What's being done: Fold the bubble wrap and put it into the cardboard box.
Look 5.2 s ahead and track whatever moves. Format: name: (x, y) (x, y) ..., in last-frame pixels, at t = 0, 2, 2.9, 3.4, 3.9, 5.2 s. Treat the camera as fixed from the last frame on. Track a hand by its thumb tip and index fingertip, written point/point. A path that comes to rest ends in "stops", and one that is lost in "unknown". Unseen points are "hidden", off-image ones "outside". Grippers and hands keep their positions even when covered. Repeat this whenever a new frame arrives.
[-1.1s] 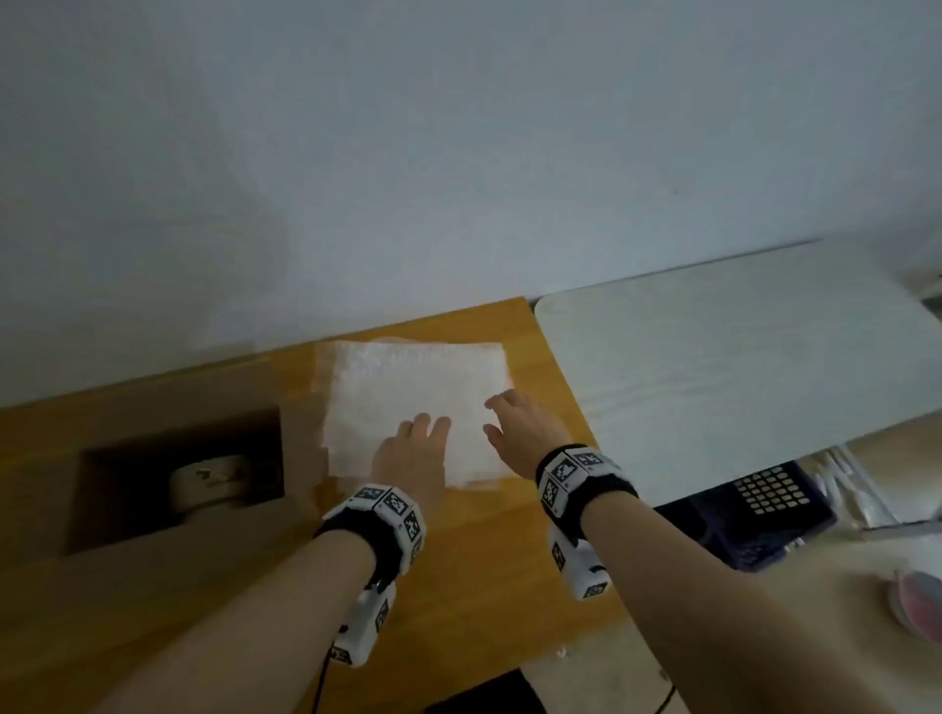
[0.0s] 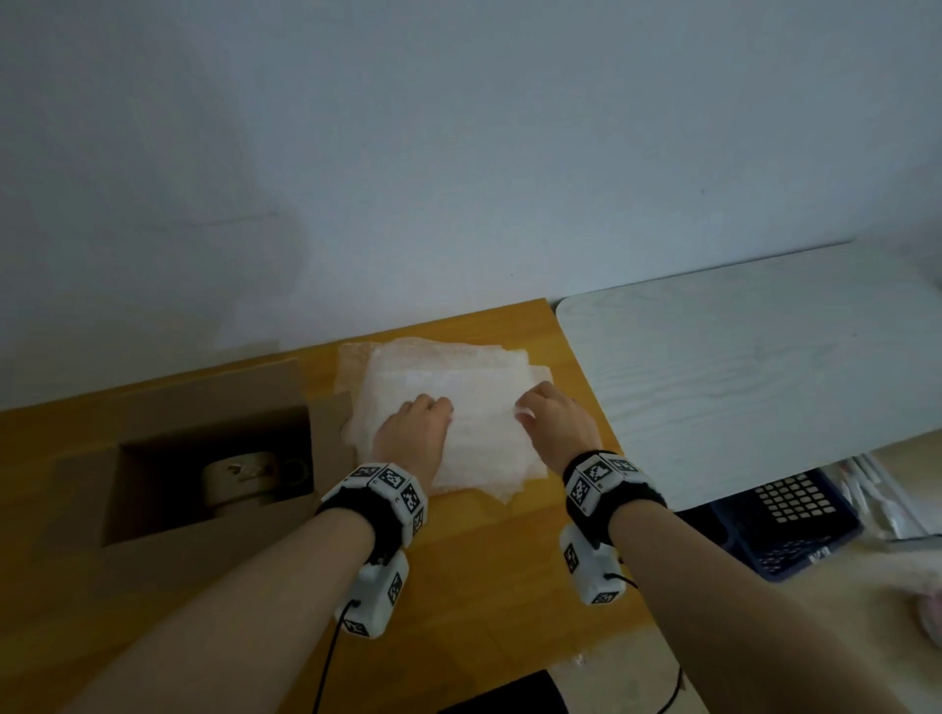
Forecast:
bubble wrap sheet: (459, 423) (204, 454) (179, 489) (202, 463) (220, 466) (231, 480)
left hand: (443, 407)/(447, 406) (178, 465)/(203, 456) (141, 485)/(172, 460) (207, 476)/(218, 458) (204, 483)/(226, 452) (200, 460)/(216, 432)
right hand: (522, 410)/(516, 404) (245, 469)/(241, 423) (216, 417)/(229, 406) (219, 487)/(238, 452) (234, 485)/(237, 438) (266, 454)/(271, 430)

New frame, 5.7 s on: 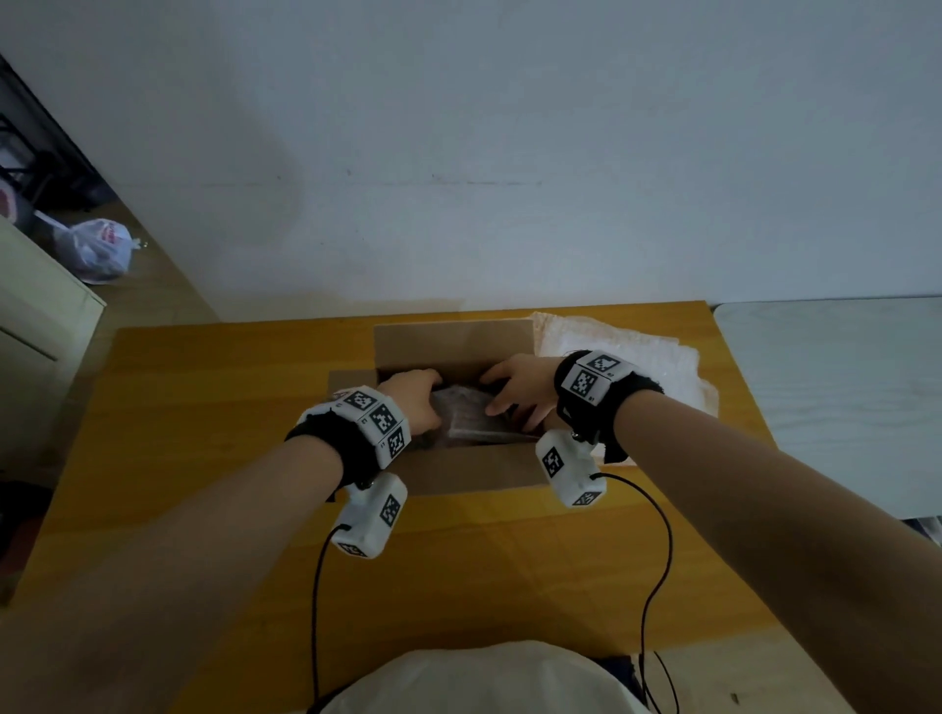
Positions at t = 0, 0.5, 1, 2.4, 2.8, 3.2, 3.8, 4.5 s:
bubble wrap sheet: (645, 362) (645, 362) (645, 362) (640, 383) (677, 366) (541, 362) (433, 392) (466, 414)
left hand: (441, 418)/(439, 376) (503, 369)/(506, 348) (655, 422)/(652, 398) (641, 405)/(657, 399) (671, 352)/(675, 330) (504, 351)/(511, 335) (406, 399)/(413, 338) (419, 424)/(457, 383)
right hand: (492, 411)/(485, 378) (540, 387)/(536, 356) (676, 420)/(666, 400) (687, 413)/(676, 407) (721, 362)/(712, 354) (582, 350)/(567, 347) (479, 378)/(457, 372) (492, 406)/(493, 382)

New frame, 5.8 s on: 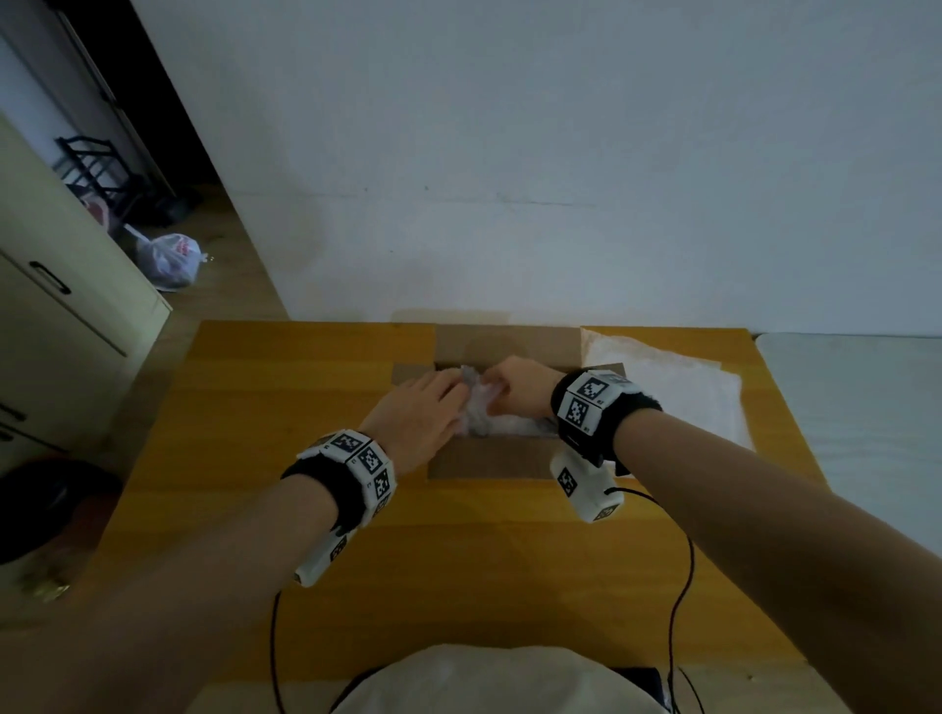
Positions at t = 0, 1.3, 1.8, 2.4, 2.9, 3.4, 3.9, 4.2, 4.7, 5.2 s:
bubble wrap sheet: (674, 393) (674, 393) (674, 393) (674, 393) (674, 393) (674, 393) (674, 393) (674, 393) (689, 394) (716, 409)
left hand: (464, 420)/(468, 392) (483, 408)/(492, 398) (461, 408)/(475, 389) (469, 400)/(469, 397) (585, 386)/(593, 357) (706, 458)/(717, 434) (664, 438)/(677, 404) (662, 440)/(663, 408) (667, 419)/(682, 407) (690, 407)/(710, 404)
right hand: (490, 399)/(491, 399) (524, 416)/(496, 413) (506, 410)/(480, 392) (520, 412)/(507, 394) (612, 397)/(604, 383) (723, 464)/(721, 446) (703, 447)/(703, 408) (694, 451)/(692, 415) (732, 422)/(721, 418) (766, 429)/(753, 428)

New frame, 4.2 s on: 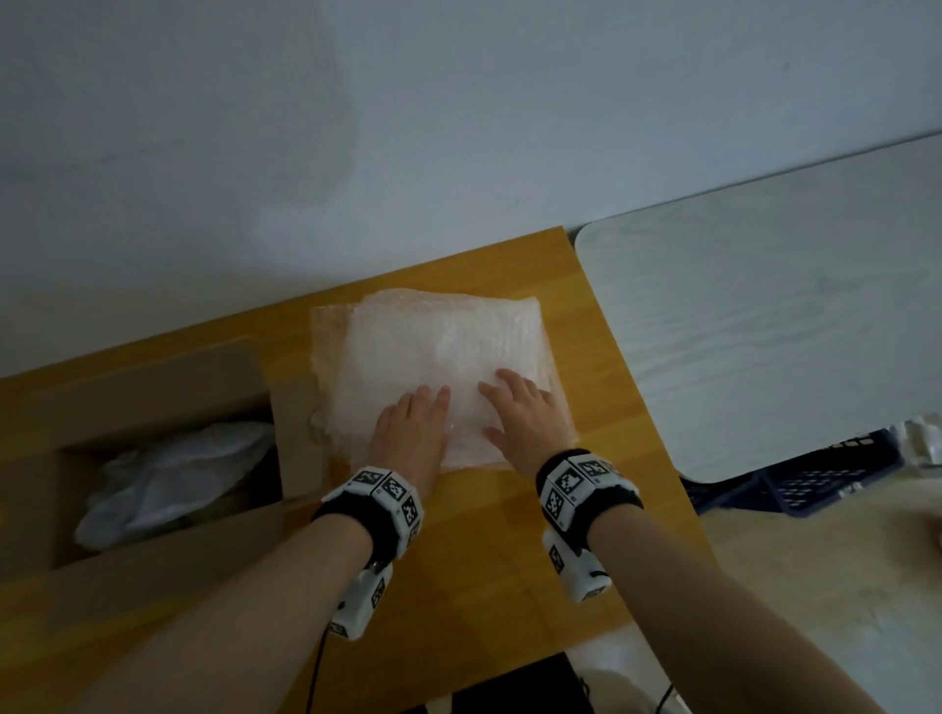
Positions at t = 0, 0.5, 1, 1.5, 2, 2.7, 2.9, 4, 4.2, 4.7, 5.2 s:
bubble wrap sheet: (439, 372) (446, 369) (456, 395) (492, 345) (302, 311) (233, 434) (239, 438) (280, 427) (275, 435) (291, 425) (289, 420)
left hand: (443, 422)/(444, 378) (428, 407)/(451, 382) (420, 405)/(458, 386) (415, 353)/(440, 341) (199, 331)/(233, 312) (140, 477)/(145, 471) (162, 481)/(153, 473) (238, 488)/(256, 459) (173, 473)/(200, 441) (250, 490)/(280, 448) (262, 479)/(286, 456)
right hand: (484, 424)/(481, 376) (506, 389)/(498, 383) (521, 406)/(518, 400) (572, 346)/(562, 334) (327, 352)/(332, 340) (224, 462)/(227, 458) (236, 477)/(245, 455) (251, 459)/(244, 444) (269, 484)/(281, 472) (284, 426)/(264, 415) (267, 471)/(264, 401)

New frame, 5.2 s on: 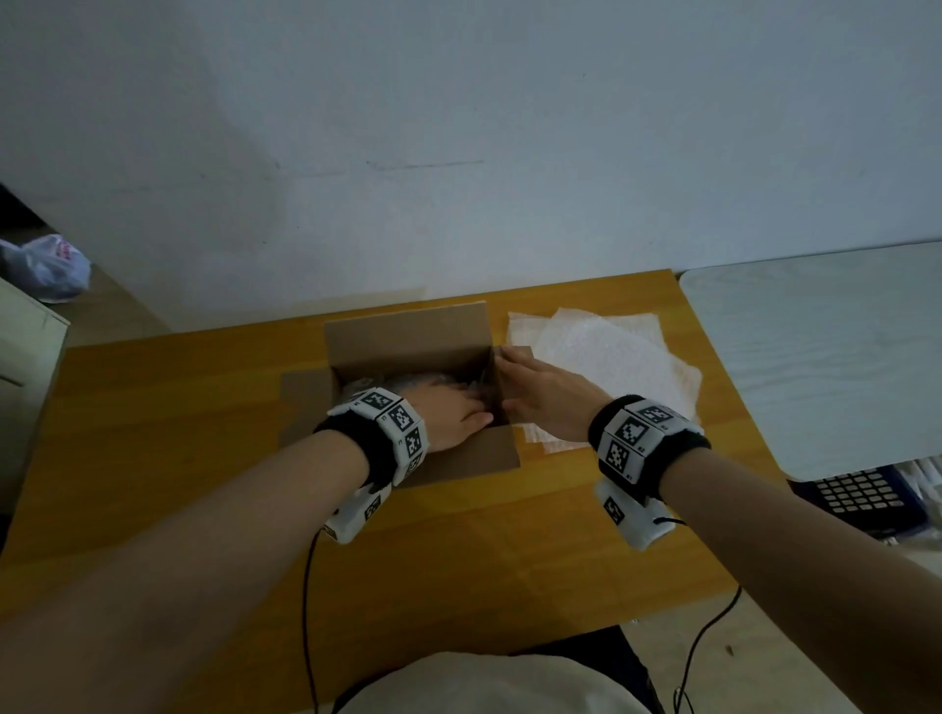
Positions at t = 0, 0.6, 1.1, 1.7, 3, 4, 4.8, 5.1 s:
bubble wrap sheet: (459, 389) (468, 395) (377, 407) (377, 407) (377, 407) hidden hidden hidden
bubble wrap sheet: (606, 365) (606, 365) (606, 365) (606, 365) (686, 339) (442, 368) (399, 389) (411, 385)
left hand: (488, 412)/(484, 405) (464, 414)/(479, 396) (547, 364)/(555, 356) (588, 423)/(605, 383) (672, 320)/(665, 324) (401, 358)/(394, 353) (378, 449)/(383, 389) (389, 404)/(364, 421)
right hand: (504, 401)/(494, 352) (508, 402)/(495, 353) (565, 402)/(564, 357) (636, 417)/(637, 381) (730, 349)/(720, 345) (492, 359)/(488, 346) (472, 414)/(457, 403) (478, 388)/(471, 375)

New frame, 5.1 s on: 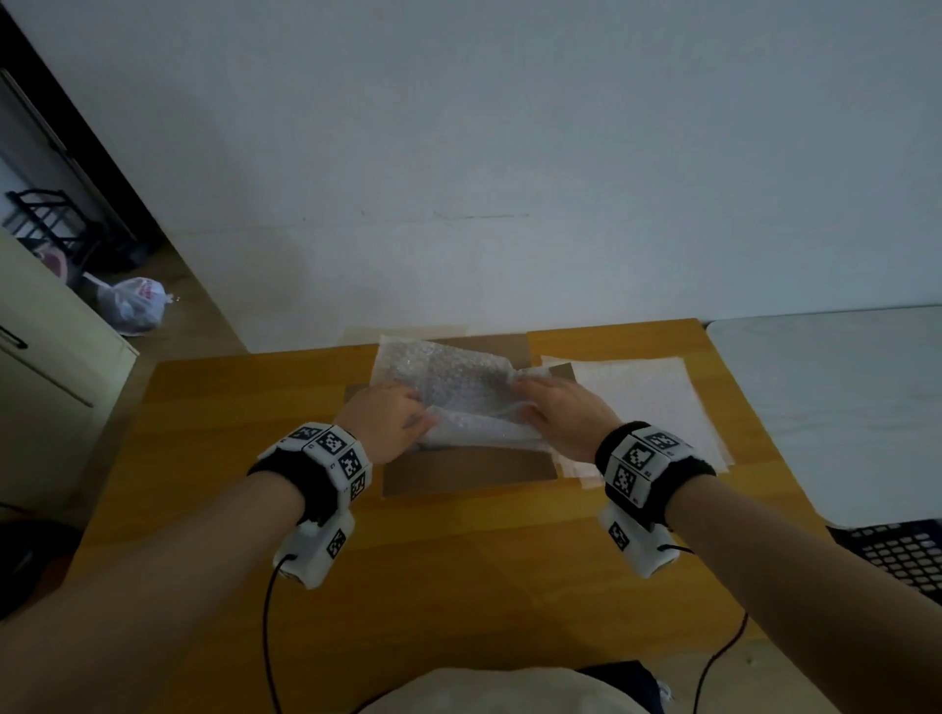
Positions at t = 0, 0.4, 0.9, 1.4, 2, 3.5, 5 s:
bubble wrap sheet: (462, 395) (465, 394) (460, 396) (509, 395) (532, 407) (501, 399) (516, 411)
left hand: (441, 410)/(415, 430) (431, 400)/(422, 382) (412, 402)/(402, 363) (481, 404)/(503, 351) (512, 413)/(520, 409) (475, 412)/(498, 379) (496, 430)/(520, 397)
right hand: (520, 402)/(513, 393) (532, 427)/(518, 402) (527, 421)/(515, 407) (526, 424)/(527, 393) (525, 437)/(537, 378) (540, 419)/(519, 404) (546, 402)/(527, 390)

